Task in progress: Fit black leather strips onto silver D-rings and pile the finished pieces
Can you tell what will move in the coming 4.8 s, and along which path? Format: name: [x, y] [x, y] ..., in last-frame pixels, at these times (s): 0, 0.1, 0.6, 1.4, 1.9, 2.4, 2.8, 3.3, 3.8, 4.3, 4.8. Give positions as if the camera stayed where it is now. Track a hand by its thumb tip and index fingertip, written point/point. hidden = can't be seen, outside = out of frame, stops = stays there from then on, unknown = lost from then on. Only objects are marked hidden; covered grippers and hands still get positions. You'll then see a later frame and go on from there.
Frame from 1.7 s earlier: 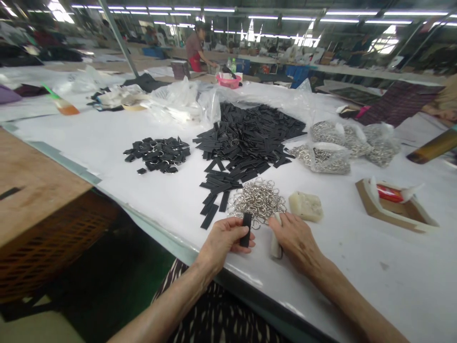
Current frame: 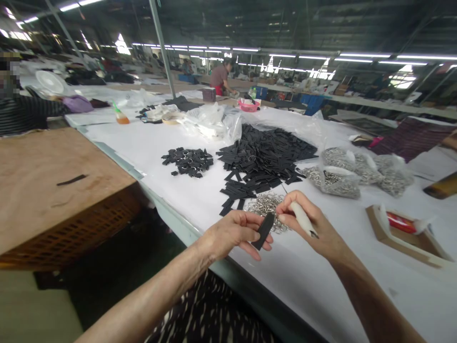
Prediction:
white-handled awl: [301, 217] [292, 217] [277, 221] [275, 222] [274, 291] [257, 275] [258, 256] [274, 238] [281, 234] [281, 234] [282, 240]
black leather strip: [264, 231] [256, 232] [247, 241] [248, 246] [241, 237] [244, 230] [240, 222] [250, 213] [260, 216] [258, 216] [259, 223]
silver D-ring: [275, 217] [268, 218] [259, 231] [256, 238] [243, 234] [245, 230] [242, 221] [254, 219] [260, 221] [259, 222] [261, 231]
left hand: [262, 241]/[276, 231] [258, 240]/[271, 231] [250, 242]/[257, 249] [251, 246]/[258, 234] [244, 238]/[248, 231] [247, 233]/[246, 225] [243, 215]/[237, 216] [253, 213]/[248, 214] [265, 220]/[266, 218] [262, 220]/[259, 221] [261, 225]/[259, 228]
right hand: [282, 216]/[285, 213] [275, 216]/[278, 214] [264, 225]/[265, 222] [261, 229]/[264, 225] [263, 263]/[263, 269] [253, 250]/[246, 260] [252, 236]/[244, 243] [261, 224]/[263, 222] [267, 224]/[272, 226] [267, 224]/[272, 225] [267, 230]/[273, 231]

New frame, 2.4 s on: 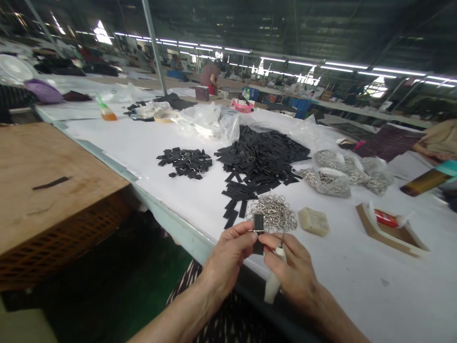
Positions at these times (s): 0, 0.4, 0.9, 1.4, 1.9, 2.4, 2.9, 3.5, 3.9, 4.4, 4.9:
white-handled awl: [275, 276] [274, 257] [285, 238] [291, 234] [291, 234] [294, 240] [293, 241] [292, 241] [289, 243] [287, 242] [284, 244]
black leather strip: [258, 232] [252, 223] [259, 214] [269, 217] [267, 217] [269, 224] [270, 228] [266, 230] stops
silver D-ring: [258, 232] [253, 222] [263, 219] [270, 221] [269, 222] [272, 231] hidden hidden hidden hidden hidden
left hand: [262, 234]/[260, 227] [255, 216]/[248, 218] [263, 214]/[257, 216] [275, 221]/[275, 218] [271, 221]/[268, 222] [271, 226]/[269, 228] [272, 232]/[274, 238] [273, 235]/[277, 237] [271, 236]/[275, 240] [273, 233]/[274, 239] [269, 230]/[270, 239]
right hand: [269, 252]/[262, 261] [265, 237]/[258, 245] [271, 225]/[273, 222] [276, 225]/[282, 226] [276, 224]/[281, 226] [278, 231]/[284, 232] [279, 233]/[282, 231] [276, 231]/[279, 229] [274, 233]/[277, 231] [274, 231]/[276, 230] [272, 232]/[273, 229]

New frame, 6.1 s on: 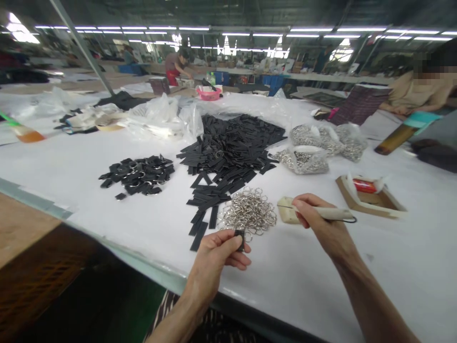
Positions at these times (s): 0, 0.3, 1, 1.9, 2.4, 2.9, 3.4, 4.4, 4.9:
white-handled awl: [323, 212] [327, 213] [319, 211] [322, 220] [318, 223] [312, 223] [331, 220] [321, 229] [300, 230]
black leather strip: [240, 239] [254, 233] [262, 233] [264, 233] [265, 234] [266, 238] [258, 241] hidden hidden
left hand: [243, 236]/[246, 248] [258, 232]/[261, 241] [268, 232]/[269, 240] [268, 233]/[273, 241] [270, 235]/[274, 241] [270, 238]/[273, 246] [261, 240]/[263, 250] unknown
right hand: [296, 203]/[294, 212] [303, 206]/[306, 212] [303, 209]/[305, 213] [297, 221]/[302, 227] [292, 225]/[296, 229] [288, 227]/[292, 231] [309, 216]/[310, 220] [291, 216]/[291, 217] [283, 226]/[287, 220]

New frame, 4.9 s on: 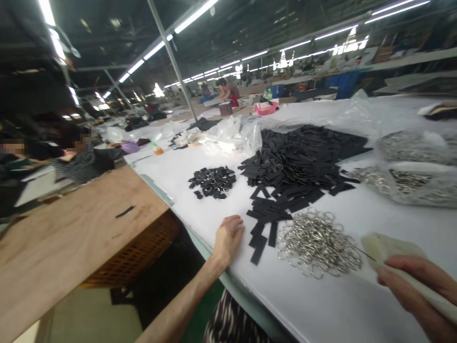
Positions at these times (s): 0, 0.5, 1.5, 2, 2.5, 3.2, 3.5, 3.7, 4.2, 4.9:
white-handled awl: [414, 286] [408, 283] [433, 284] [435, 289] [411, 289] [395, 278] [381, 278] [370, 276] [362, 261] [284, 252]
black leather strip: hidden hidden [266, 210] [265, 216] [282, 235] [319, 262] [324, 271] [322, 274] [271, 243] [264, 234]
left hand: [237, 225]/[241, 221] [215, 195]/[216, 192] [267, 217]/[270, 218] [268, 214]/[269, 217] [284, 235]/[285, 233] [320, 269]/[324, 260] [331, 278]/[336, 273] [321, 265]/[332, 266] [278, 242]/[277, 241] [267, 230]/[266, 229]
right hand: [377, 268]/[384, 262] [370, 270]/[377, 258] [386, 262]/[379, 252] [383, 259]/[380, 259] [364, 262]/[365, 258] [353, 260]/[353, 256] [341, 258]/[344, 256] [336, 259]/[339, 258] [332, 249]/[335, 249] [277, 249]/[275, 247]

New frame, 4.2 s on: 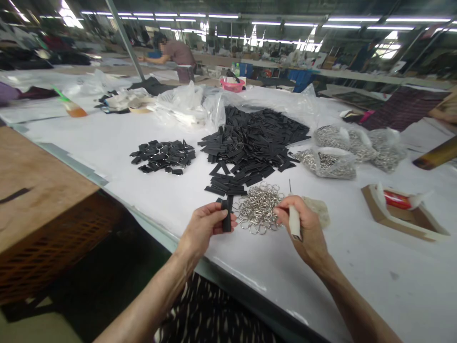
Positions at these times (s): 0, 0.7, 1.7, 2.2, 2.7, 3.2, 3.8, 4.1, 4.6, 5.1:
white-handled awl: [294, 219] [238, 224] [272, 193] [267, 202] [284, 224] [266, 263] [296, 241] [321, 217] [316, 216] [317, 225]
black leather strip: [226, 216] [220, 209] [243, 192] [248, 200] [239, 211] [238, 225] [247, 230] [271, 231] stops
silver D-ring: hidden hidden hidden hidden hidden hidden [274, 227] [281, 213] [281, 221] [276, 226]
left hand: [233, 215]/[233, 214] [223, 205]/[223, 204] [248, 194]/[249, 194] [254, 199]/[256, 197] [243, 209]/[243, 208] [242, 221]/[237, 220] [251, 228]/[253, 228] [274, 232]/[280, 230] [274, 234]/[283, 237] [275, 231]/[272, 213]
right hand: [276, 214]/[277, 213] [232, 222]/[230, 220] [266, 193]/[265, 190] [260, 200]/[258, 199] [271, 219]/[268, 214] [264, 249]/[259, 253] [280, 230]/[277, 232] [291, 210]/[297, 213] [291, 214]/[298, 218] [295, 219]/[299, 223]

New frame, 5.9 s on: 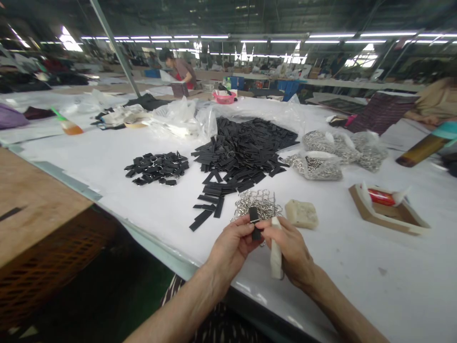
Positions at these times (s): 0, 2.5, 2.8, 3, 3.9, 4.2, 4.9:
white-handled awl: [276, 248] hidden [282, 226] [282, 225] [279, 224] [283, 222] [286, 219]
black leather strip: [255, 223] hidden [260, 208] [252, 213] [254, 215] [255, 216] [261, 219]

